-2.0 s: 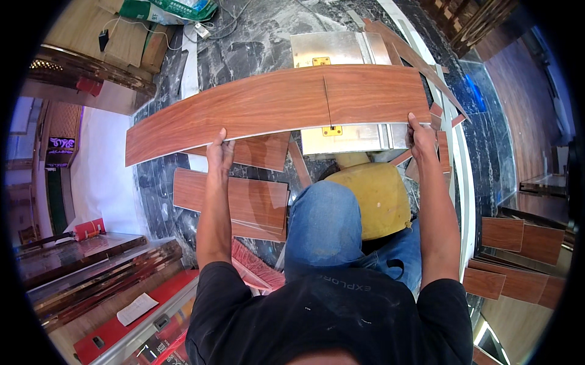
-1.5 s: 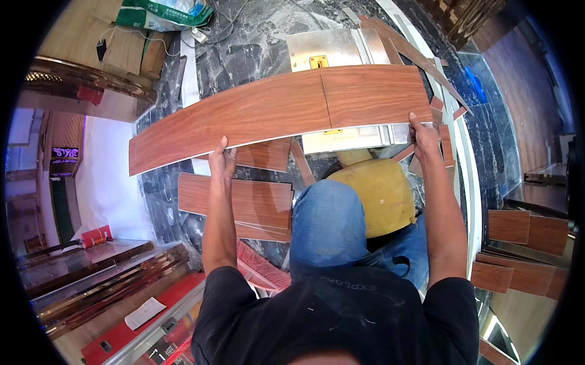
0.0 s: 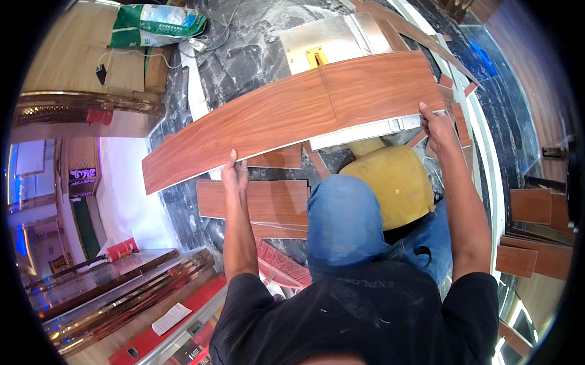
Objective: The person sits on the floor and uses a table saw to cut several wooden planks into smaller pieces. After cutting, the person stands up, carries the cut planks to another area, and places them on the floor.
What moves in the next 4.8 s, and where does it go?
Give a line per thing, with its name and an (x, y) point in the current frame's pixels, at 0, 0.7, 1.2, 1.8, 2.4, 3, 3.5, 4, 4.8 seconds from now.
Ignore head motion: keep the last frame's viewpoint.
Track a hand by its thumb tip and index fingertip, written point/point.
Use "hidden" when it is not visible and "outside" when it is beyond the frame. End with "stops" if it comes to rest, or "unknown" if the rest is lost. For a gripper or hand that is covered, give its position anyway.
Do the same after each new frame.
long cut wood-grain plank: (238, 126) (236, 146) (223, 135) (224, 185) (224, 146) (229, 150) (235, 143) stops
short wood-grain plank offcut: (382, 88) (525, 221) (523, 262) (513, 259) hidden hidden hidden hidden (510, 259)
red pencil: (437, 112) (534, 263) (526, 293) hidden hidden hidden hidden (476, 183) outside
left hand: (234, 151)/(229, 144) (210, 173)/(217, 170) (225, 178)/(222, 170) (211, 214)/(208, 206) (209, 159)/(208, 152) (233, 168)/(239, 174) (266, 218)/(273, 225) (370, 219)/(364, 216) outside
right hand: (421, 105)/(420, 110) (531, 247)/(530, 242) (525, 276)/(525, 274) (514, 267)/(516, 271) (511, 173)/(519, 163) (404, 19)/(403, 17) (341, 9)/(343, 3) (468, 179)/(470, 170) outside

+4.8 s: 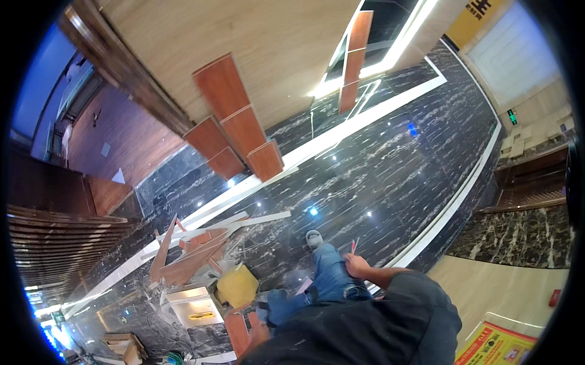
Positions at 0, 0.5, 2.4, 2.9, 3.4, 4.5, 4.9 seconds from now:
red pencil: (353, 248) (421, 276) (396, 66) (425, 114) (424, 120) (394, 105) hidden
bundle of medium wood-grain planks: (352, 78) (352, 78) (352, 78) (349, 78) (348, 76) (353, 86) (337, 92)
long wood-grain plank: (357, 47) (357, 47) (357, 47) (352, 41) (347, 39) (364, 80) (358, 83)
left hand: (268, 318)/(268, 316) (296, 290)/(295, 288) (391, 61)/(393, 62) (421, 113)/(421, 110) (420, 119)/(420, 116) (395, 104)/(392, 105) (392, 128)/(384, 130)
right hand: (344, 264)/(344, 263) (393, 276)/(393, 278) (407, 68)/(405, 72) (351, 87)/(343, 84) (343, 91)/(343, 87) (356, 75)/(353, 79) (362, 67)/(351, 74)

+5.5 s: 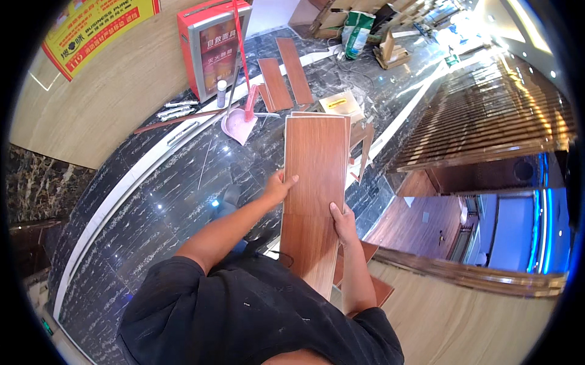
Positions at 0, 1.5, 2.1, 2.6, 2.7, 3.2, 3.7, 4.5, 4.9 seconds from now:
bundle of medium wood-grain planks: (314, 196) (302, 31) (273, 33) (276, 47) (277, 49) (298, 70) stops
long wood-grain plank: (313, 214) (350, 35) (304, 47) (296, 57) (296, 51) hidden hidden hidden hidden
medium wood-grain plank: (275, 84) (275, 84) (275, 84) (275, 84) (275, 84) (275, 84) (275, 84) (280, 65) (295, 63)
left hand: (297, 179)/(294, 175) (282, 16)/(282, 20) (267, 26)/(265, 29) (274, 40)/(272, 44) (275, 42)/(273, 46) (285, 50)/(281, 52) stops
right hand: (335, 208)/(331, 205) (368, 40)/(369, 48) (315, 47)/(315, 52) (304, 57)/(305, 60) (301, 51)/(301, 54) (302, 62)/(306, 66) (284, 81)/(288, 80) (290, 72)/(291, 76) (303, 70)/(303, 73)

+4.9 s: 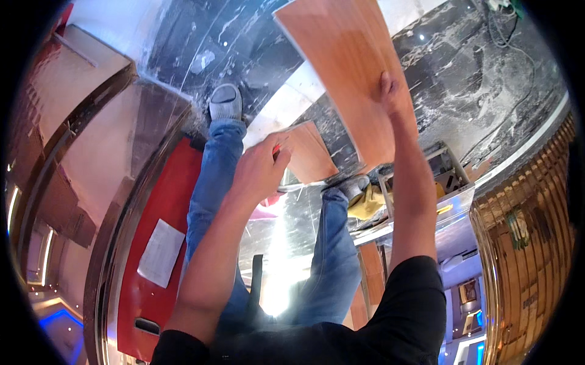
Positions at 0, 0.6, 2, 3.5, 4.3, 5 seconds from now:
red pencil: (278, 149) (273, 149) (321, 98) hidden hidden hidden
bundle of medium wood-grain planks: (361, 70) (361, 70) hidden (334, 69) (310, 325) hidden
medium wood-grain plank: (349, 78) (357, 72) (339, 54) (338, 81) outside hidden
stack of short wood-grain planks: (307, 153) (296, 150) (350, 93) (350, 144) hidden hidden
left hand: (288, 149)/(283, 136) (284, 152)/(278, 141) (333, 104)/(319, 98) (314, 119)/(298, 122) (282, 341)/(302, 307) unknown
right hand: (383, 76)/(382, 78) (309, 153)/(324, 144) (373, 93)/(395, 88) (364, 124)/(369, 121) outside/(414, 349) unknown

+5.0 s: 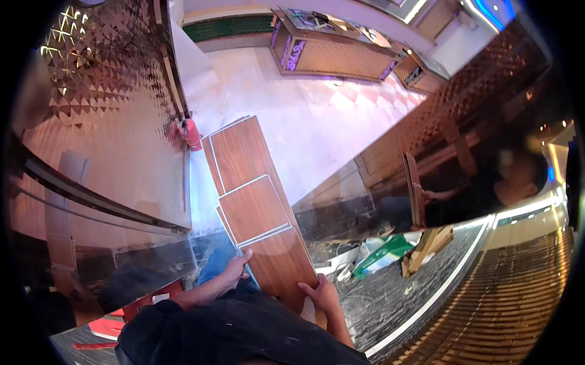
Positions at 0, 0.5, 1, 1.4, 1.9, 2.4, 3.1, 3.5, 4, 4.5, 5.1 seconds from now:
bundle of medium wood-grain planks: (261, 214) (276, 128) (311, 74) (286, 45) (277, 26) (266, 15) (269, 9) (284, 16) stops
medium wood-grain plank: (264, 218) (279, 132) (312, 78) (288, 48) (279, 27) (267, 15) (270, 10) (284, 17) stops
stack of short wood-grain planks: (282, 269) (285, 155) (305, 83) (288, 46) (284, 21) (282, 9) (278, 7) (289, 13) stops
green utility knife: hidden hidden hidden (297, 16) (297, 16) (297, 16) (297, 16) (297, 16) (297, 16) (301, 13) (313, 18)
left hand: (252, 251)/(255, 260) (261, 142)/(265, 157) (295, 72)/(292, 84) (277, 46)/(277, 53) (270, 23)/(271, 28) (260, 8)/(263, 12) (267, 2)/(266, 4) (282, 9)/(281, 12) stops
right hand: (301, 285)/(318, 281) (301, 167)/(316, 170) (314, 89)/(321, 95) (299, 47)/(308, 52) (292, 20)/(300, 23) (284, 5)/(288, 10) (282, 7)/(284, 12) (293, 13)/(296, 18) (295, 15)/(298, 20) (302, 16)/(303, 16) (312, 24)/(317, 25)

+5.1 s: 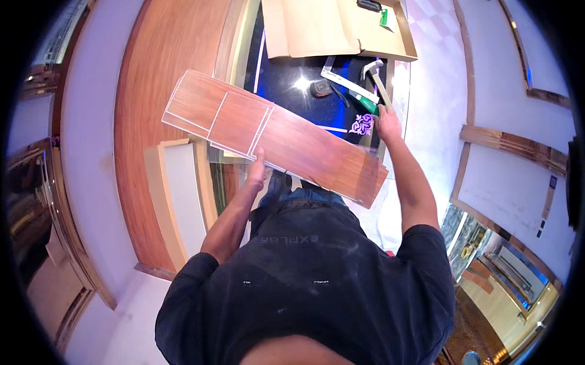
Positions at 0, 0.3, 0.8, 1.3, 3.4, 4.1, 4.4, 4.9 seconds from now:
red pencil: hidden hidden (295, 171) hidden (285, 220) (278, 230) (305, 243) hidden
full-length wood-grain plank with grey backing: (186, 196) (186, 196) (186, 196) (186, 196) (187, 220) (192, 226) (193, 241) (319, 230)
left hand: (262, 147)/(270, 159) (256, 159)/(255, 171) (292, 179)/(294, 168) (260, 241)/(255, 236) (230, 218)/(211, 213) (208, 229)/(203, 224) (186, 251)/(186, 249) (281, 287)/(272, 282)
right hand: (376, 118)/(382, 108) (355, 146)/(362, 135) (295, 182)/(294, 180) outside (279, 223)/(281, 219) (271, 234)/(275, 226) (302, 246)/(303, 241) (354, 287)/(352, 274)

